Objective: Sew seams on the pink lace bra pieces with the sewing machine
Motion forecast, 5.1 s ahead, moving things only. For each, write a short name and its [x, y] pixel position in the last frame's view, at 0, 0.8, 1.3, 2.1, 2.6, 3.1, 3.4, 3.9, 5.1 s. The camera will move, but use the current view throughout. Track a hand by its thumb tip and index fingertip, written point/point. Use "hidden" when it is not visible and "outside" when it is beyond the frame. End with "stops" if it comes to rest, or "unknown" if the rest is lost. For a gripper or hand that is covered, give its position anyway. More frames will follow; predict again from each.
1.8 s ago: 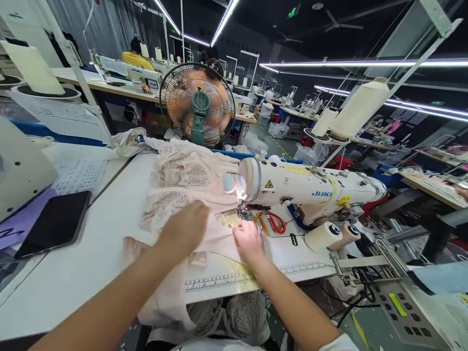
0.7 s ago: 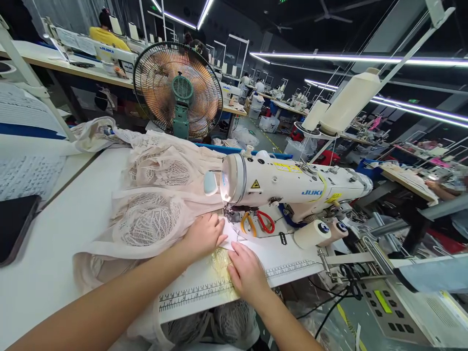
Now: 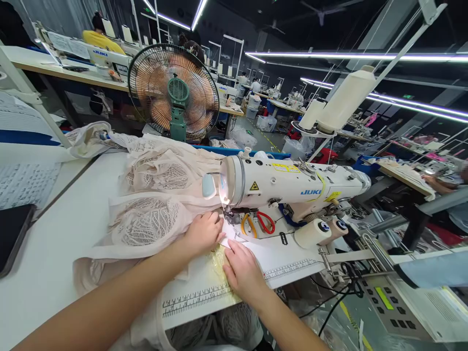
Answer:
pale pink lace bra: [145, 240] [146, 239] [144, 239] [148, 233] [163, 228] [175, 259] [176, 255] [161, 247] [158, 248]
left hand: [222, 232]/[221, 225] [208, 240]/[224, 238] [207, 232]/[222, 232] [205, 223]/[216, 222] [149, 224]/[171, 215] unknown
right hand: [226, 267]/[221, 254] [224, 263]/[219, 250] [225, 262]/[220, 251] [192, 283]/[192, 268] [140, 321]/[142, 316] [243, 279]/[245, 285] [244, 254]/[241, 258] [203, 276]/[210, 259] [216, 260]/[220, 248]

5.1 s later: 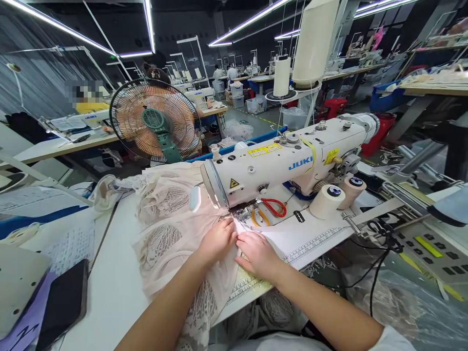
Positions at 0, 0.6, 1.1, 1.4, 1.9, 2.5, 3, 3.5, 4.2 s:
pale pink lace bra: [179, 265] [178, 263] [180, 262] [178, 261] [179, 259] [175, 258] [173, 250] [172, 246] [176, 250]
left hand: [234, 232]/[236, 226] [234, 232]/[236, 226] [234, 233]/[236, 229] [233, 230]/[234, 229] [236, 243]/[236, 244] [224, 238]/[238, 235] [225, 237]/[238, 235] [222, 228]/[234, 228] [202, 271]/[204, 272]
right hand: [235, 260]/[235, 248] [238, 254]/[236, 246] [240, 251]/[237, 249] [240, 251]/[236, 245] [240, 250]/[235, 238] [238, 250]/[234, 236] [237, 249]/[234, 234] [238, 249]/[234, 236] [273, 326]/[263, 334]

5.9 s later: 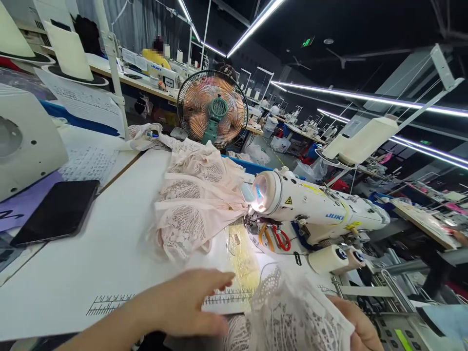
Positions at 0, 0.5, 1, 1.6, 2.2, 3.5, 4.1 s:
pale pink lace bra: hidden [244, 289] [195, 252] [188, 233] [188, 229] [183, 233] [183, 231]
left hand: [227, 321]/[238, 286] [213, 286]/[224, 288] [160, 225]/[172, 210] [242, 254]/[242, 237] [248, 245]/[241, 230] [249, 244]/[246, 231] [248, 245]/[247, 233]

